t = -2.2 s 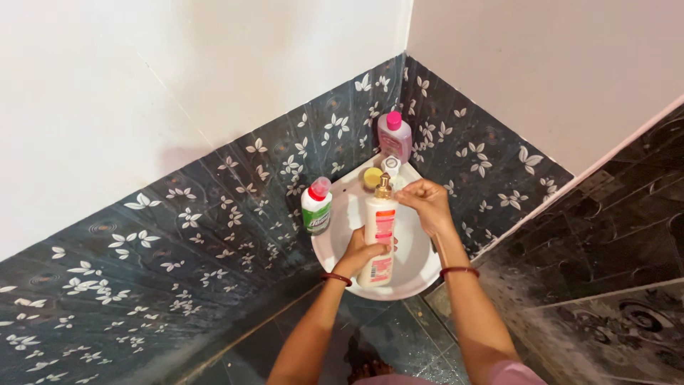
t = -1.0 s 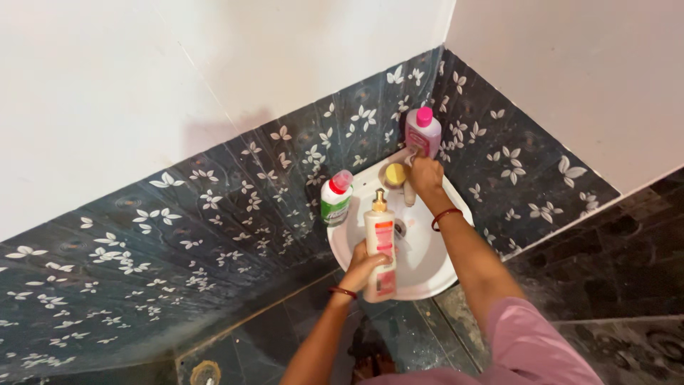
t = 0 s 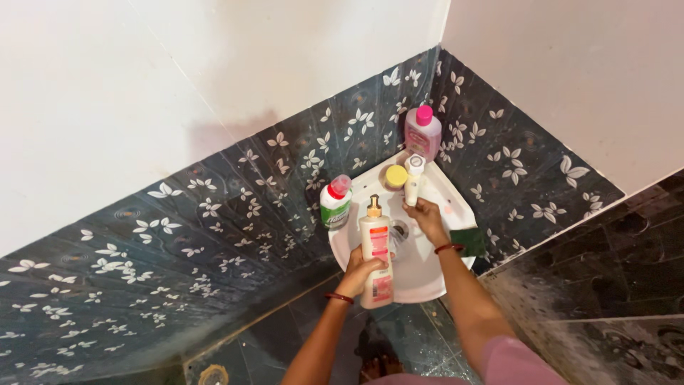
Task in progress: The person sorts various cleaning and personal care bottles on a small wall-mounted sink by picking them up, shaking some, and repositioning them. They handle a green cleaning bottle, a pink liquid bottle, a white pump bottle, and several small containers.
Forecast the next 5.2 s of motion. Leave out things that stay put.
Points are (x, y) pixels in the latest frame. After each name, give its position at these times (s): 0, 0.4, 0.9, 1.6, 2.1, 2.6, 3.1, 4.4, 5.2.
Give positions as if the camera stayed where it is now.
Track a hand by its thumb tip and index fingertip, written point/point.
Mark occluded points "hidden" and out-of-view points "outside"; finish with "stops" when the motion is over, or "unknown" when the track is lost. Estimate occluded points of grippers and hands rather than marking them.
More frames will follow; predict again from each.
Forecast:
left hand: (383, 265)/(386, 248) (383, 264)/(385, 247) (384, 259)/(388, 245) (383, 260)/(386, 246) (384, 262)/(387, 252) (382, 261)/(385, 249) (384, 262)/(387, 251) (388, 263)/(390, 255) (373, 244)/(384, 252)
right hand: (403, 204)/(404, 199) (399, 205)/(406, 203) (408, 212)/(408, 202) (419, 204)/(408, 199) (417, 208)/(409, 205) (416, 202)/(411, 195) (412, 200)/(403, 196) (431, 205)/(433, 197) (416, 204)/(409, 197)

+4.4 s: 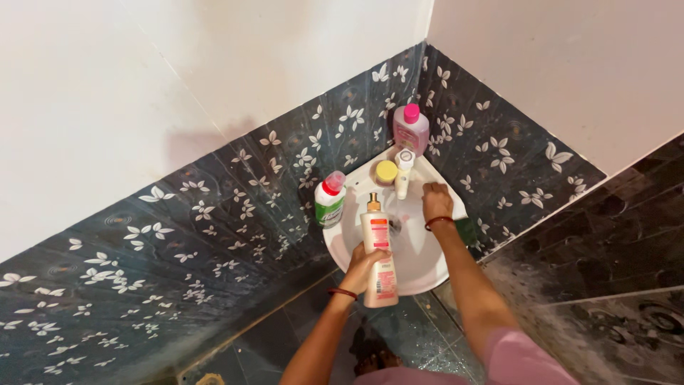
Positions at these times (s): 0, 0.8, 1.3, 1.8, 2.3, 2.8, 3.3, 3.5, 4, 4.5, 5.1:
white pump bottle with gold pump: (377, 255) (375, 260) (392, 241) (394, 217) (385, 236) (401, 233) (407, 222) (403, 230) (415, 222) (425, 218) (412, 231)
left hand: (386, 255)/(386, 247) (369, 238)/(380, 245) (387, 223)/(401, 227) (377, 187)/(396, 198) (374, 208)/(384, 209) (388, 189)/(412, 208) (396, 168)/(419, 185) (403, 173)/(422, 194) (413, 206)/(412, 191) (425, 238)/(426, 215) (418, 214)/(425, 203)
right hand: (423, 197)/(424, 189) (408, 197)/(401, 191) (411, 180)/(397, 182) (414, 192)/(406, 194) (409, 201)/(400, 196) (412, 181)/(409, 169) (400, 169)/(402, 163) (394, 178)/(394, 168) (419, 155)/(421, 165) (435, 142)/(440, 153) (437, 175)/(427, 152)

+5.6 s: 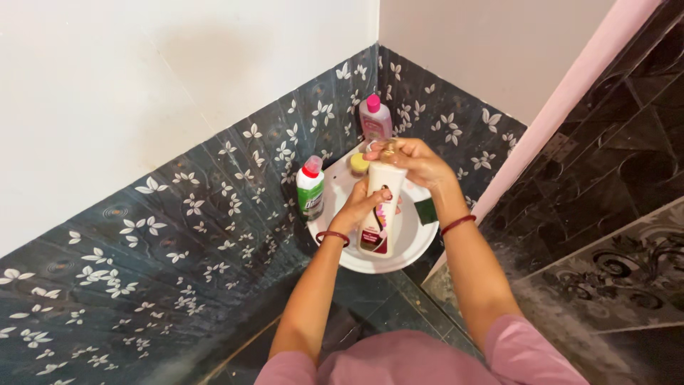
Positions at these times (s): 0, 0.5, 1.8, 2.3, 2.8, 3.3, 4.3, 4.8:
white pump bottle with gold pump: (382, 205) (382, 216) (360, 220) (359, 228) (362, 216) (371, 199) (374, 204) (354, 213)
left hand: (390, 191)/(392, 182) (391, 194)/(389, 183) (347, 190)/(353, 203) (347, 198)/(350, 213) (351, 189)/(355, 200) (357, 176)/(364, 177) (382, 223)/(372, 205) (364, 220)/(356, 213)
right hand: (388, 156)/(375, 147) (387, 172)/(379, 163) (381, 210)/(374, 208) (377, 190)/(371, 187) (371, 165)/(359, 170) (360, 179)/(364, 160) (402, 181)/(397, 185) (378, 192)/(371, 187)

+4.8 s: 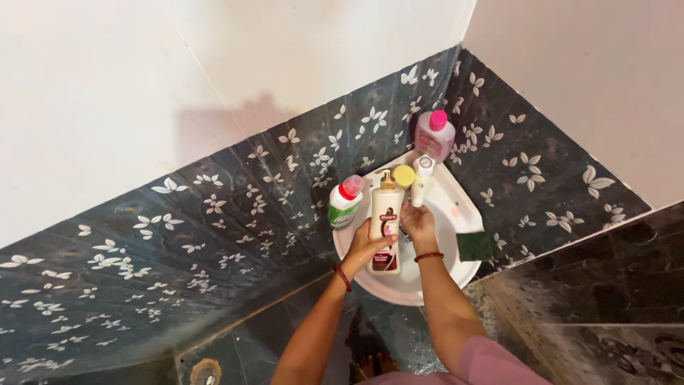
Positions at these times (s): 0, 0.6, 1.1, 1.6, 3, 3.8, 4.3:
white pump bottle with gold pump: (386, 226) (417, 211) (413, 200) (391, 223) (475, 170) (457, 180) (458, 183)
left hand: (395, 237)/(387, 225) (426, 224)/(421, 203) (423, 205)/(419, 190) (401, 224)/(396, 207) (450, 202)/(449, 187) (404, 207)/(406, 208) (413, 213)/(408, 207)
right hand: (416, 202)/(409, 195) (450, 156)/(434, 164) (440, 199)/(434, 203) (416, 199)/(405, 189) (484, 162)/(511, 144) (446, 183)/(478, 150) (452, 184)/(471, 159)

